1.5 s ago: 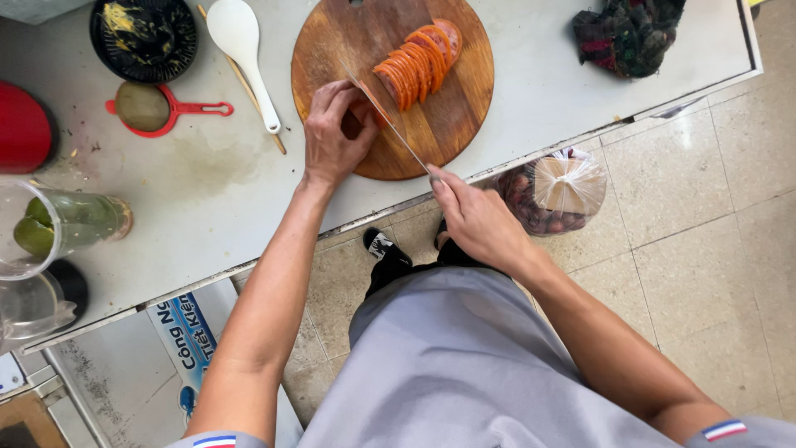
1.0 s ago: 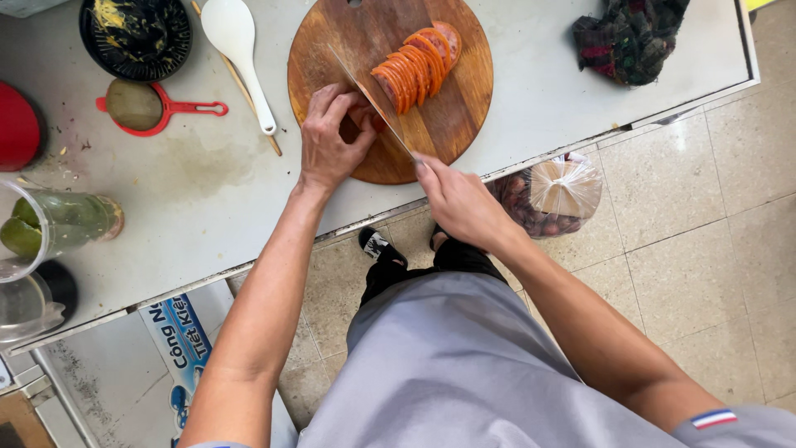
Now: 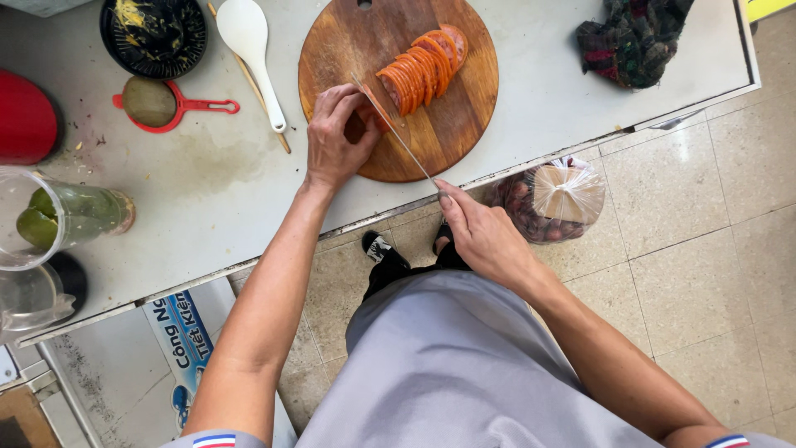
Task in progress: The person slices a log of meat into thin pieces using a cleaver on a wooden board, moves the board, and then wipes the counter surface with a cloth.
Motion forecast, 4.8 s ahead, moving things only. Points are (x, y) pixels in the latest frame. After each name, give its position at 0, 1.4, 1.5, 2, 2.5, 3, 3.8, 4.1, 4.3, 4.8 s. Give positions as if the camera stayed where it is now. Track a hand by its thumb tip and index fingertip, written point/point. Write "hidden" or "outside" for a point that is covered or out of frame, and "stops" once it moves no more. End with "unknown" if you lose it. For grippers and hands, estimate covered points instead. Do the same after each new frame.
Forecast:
cleaver with wooden handle: (400, 138) (394, 126) (402, 139) (390, 134) (403, 112) (377, 124) (355, 90) (397, 113) (377, 117) (367, 109)
left hand: (371, 117)/(364, 95) (370, 116)/(361, 94) (370, 117)/(362, 98) (363, 121)/(356, 100) (364, 116)/(355, 98) (360, 119)/(350, 96) (362, 121)/(354, 102) (361, 115)/(350, 99) stops
right hand: (444, 196)/(440, 176) (447, 192)/(440, 173) (448, 193)/(442, 173) (432, 186)/(425, 169) (454, 180)/(450, 166) (435, 186)/(430, 167) (406, 146)/(403, 132) (456, 179)/(450, 166) (433, 172)/(428, 154) (414, 158)/(411, 141)

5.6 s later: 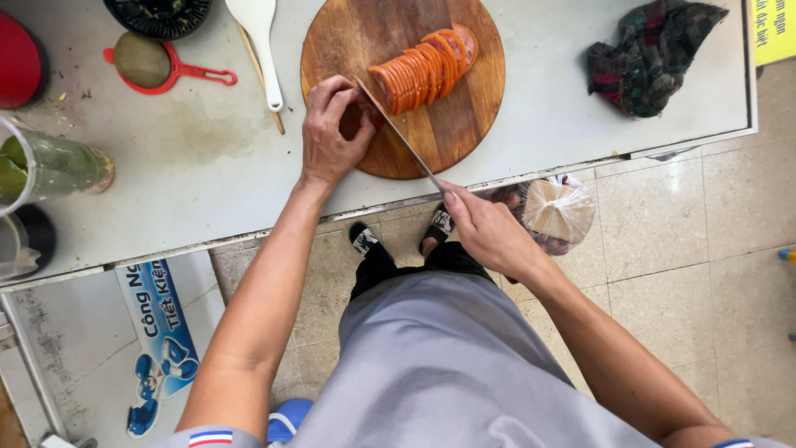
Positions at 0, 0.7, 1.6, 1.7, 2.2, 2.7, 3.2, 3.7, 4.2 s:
cleaver with wooden handle: (403, 141) (385, 123) (390, 123) (379, 105) (392, 116) (379, 112) (385, 122) (376, 109) (369, 103)
right hand: (448, 191)/(441, 177) (436, 188)/(431, 170) (423, 163)/(416, 147) (422, 160)/(417, 146) (443, 177)/(437, 163) (430, 169)/(427, 154) (432, 175)/(426, 158) (427, 167)/(424, 156) (420, 158)/(419, 149)

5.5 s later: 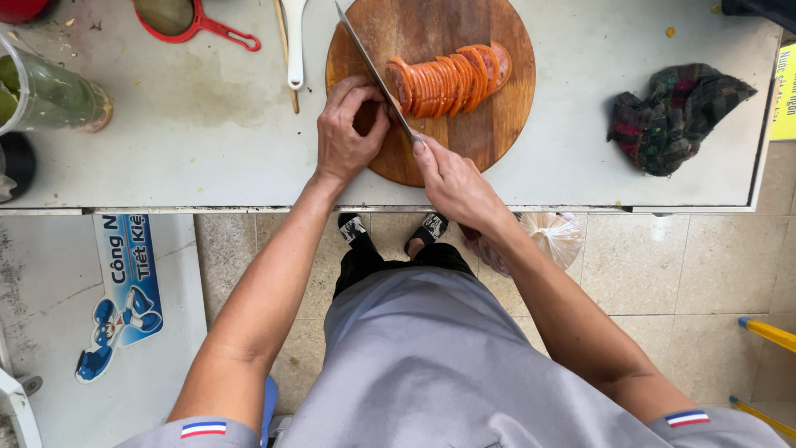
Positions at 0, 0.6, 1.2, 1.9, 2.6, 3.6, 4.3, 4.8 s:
cleaver with wooden handle: (378, 77) (452, 132) (486, 116) (551, 135) (666, 340) outside outside outside
round wooden cutting board: (430, 83) (430, 83) (430, 83) (438, 83) (528, 279) outside outside outside
orange-red sliced meat log: (448, 82) (446, 88) (435, 85) (451, 83) (522, 206) outside outside outside
left hand: (383, 108)/(375, 98) (381, 109)/(374, 102) (414, 85)/(403, 46) outside (435, 181)/(443, 172) outside outside outside
right hand: (421, 143)/(417, 134) (487, 200)/(471, 214) (496, 189)/(497, 170) (508, 180)/(517, 165) (614, 376)/(595, 354) outside outside outside

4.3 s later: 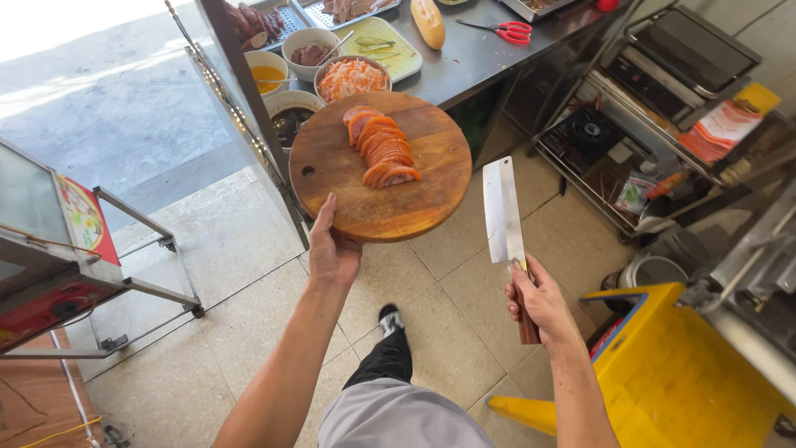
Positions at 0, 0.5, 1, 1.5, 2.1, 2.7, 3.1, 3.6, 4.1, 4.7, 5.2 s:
cleaver with wooden handle: (505, 221) (480, 77) (320, 16) (308, 20) (338, 22) (378, 49) (375, 29) (375, 30) (378, 45) (381, 38) (367, 32)
round wooden cutting board: (381, 165) (334, 36) (315, 10) (309, 11) (273, 15) (305, 31) (304, 57) (310, 50) (310, 55) (312, 57) (314, 65)
orange-red sliced meat log: (381, 147) (325, 39) (308, 20) outside (327, 22) (319, 15) outside outside stops
left hand: (330, 200)/(337, 190) (294, 80)/(295, 79) (274, 52)/(276, 58) (264, 47)/(261, 53) (224, 45)/(215, 63) (262, 100)/(254, 105) (273, 123)/(261, 142) (278, 121)/(265, 135) (282, 126)/(268, 143) (283, 133)/(269, 144) (288, 140)/(275, 155)
right hand: (513, 267)/(509, 256) (498, 117)/(494, 110) (364, 28)/(350, 38) (329, 29)/(320, 36) (354, 39)/(347, 41) (418, 43)/(402, 41) (416, 29)/(401, 24) (418, 27)/(403, 24) (423, 37)/(409, 34) (425, 30)/(408, 26) (409, 37)/(394, 30)

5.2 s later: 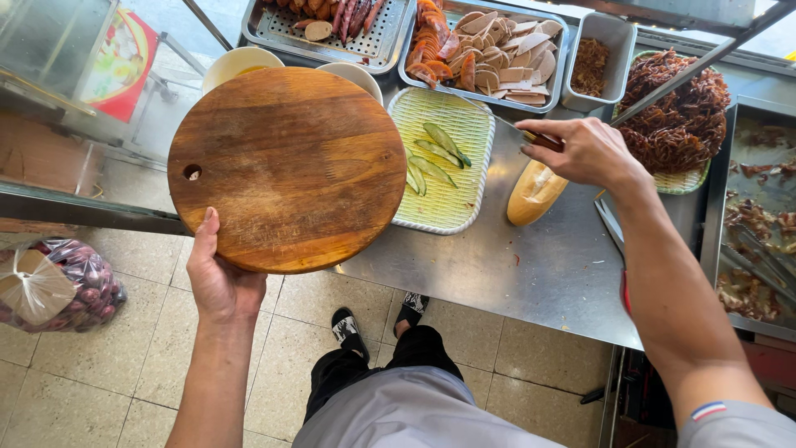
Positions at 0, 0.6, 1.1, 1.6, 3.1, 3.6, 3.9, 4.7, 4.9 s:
cleaver with wooden handle: (483, 111) (445, 151) outside outside outside outside outside outside outside
round wooden cutting board: (287, 169) (258, 267) outside outside outside outside outside outside outside
dark patterned cloth: hidden hidden hidden outside outside outside outside outside (30, 1)
left hand: (215, 217)/(224, 202) (223, 296)/(241, 270) (160, 410)/(174, 377) outside outside outside outside outside outside
right hand: (524, 155)/(521, 130) (528, 219)/(528, 184) (303, 329)/(274, 282) (32, 419)/outside outside outside outside outside outside/(58, 1)

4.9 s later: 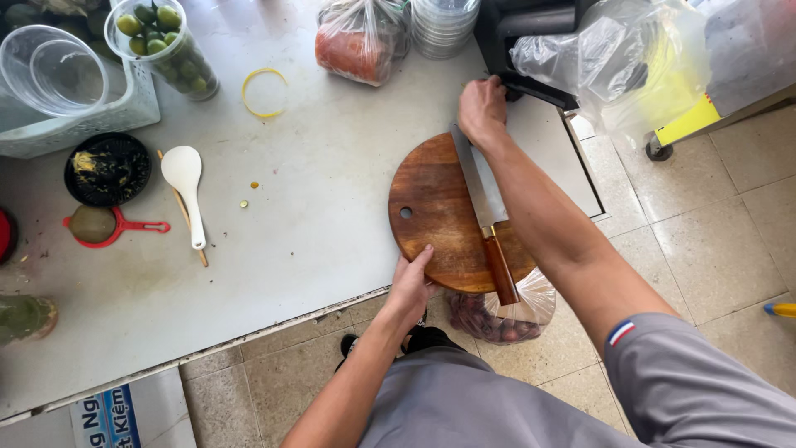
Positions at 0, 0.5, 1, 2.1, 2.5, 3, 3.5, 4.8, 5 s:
cleaver with wooden handle: (483, 189) (483, 142) (313, 145) stops
round wooden cutting board: (465, 213) (475, 186) (327, 173) stops
dark patterned cloth: (506, 90) (413, 81) (248, 159) (200, 201) stops
white plastic rice paddle: (185, 185) (185, 185) (185, 185) (112, 188) (42, 221) outside (134, 196) (87, 255) (77, 266)
wooden chopstick: (183, 210) (183, 210) (183, 210) (137, 188) (71, 214) (11, 214) (137, 188) (83, 245) (74, 255)
empty clear plastic cup: (55, 70) (55, 70) (55, 70) (55, 70) (8, 33) outside (175, 183) (126, 232) (115, 240)
plastic cup of small green limes: (165, 46) (165, 46) (165, 46) (165, 46) (165, 46) (165, 46) (165, 46) (73, 53) (54, 77)
left hand: (429, 246)/(421, 239) (444, 216)/(433, 255) (258, 224)/(254, 232) (167, 235)/(181, 245) (115, 261)/(133, 268) (81, 243)/(106, 250) (223, 223)/(191, 216) (190, 264)/(150, 257) (179, 266)/(159, 262)
right hand: (468, 94)/(474, 90) (423, 72)/(421, 58) (296, 167)/(277, 140) (191, 136)/(171, 110) (76, 54)/(67, 42) (39, 73)/(64, 53) (203, 104)/(201, 81) (69, 99)/(49, 4) (46, 88)/(63, 52)

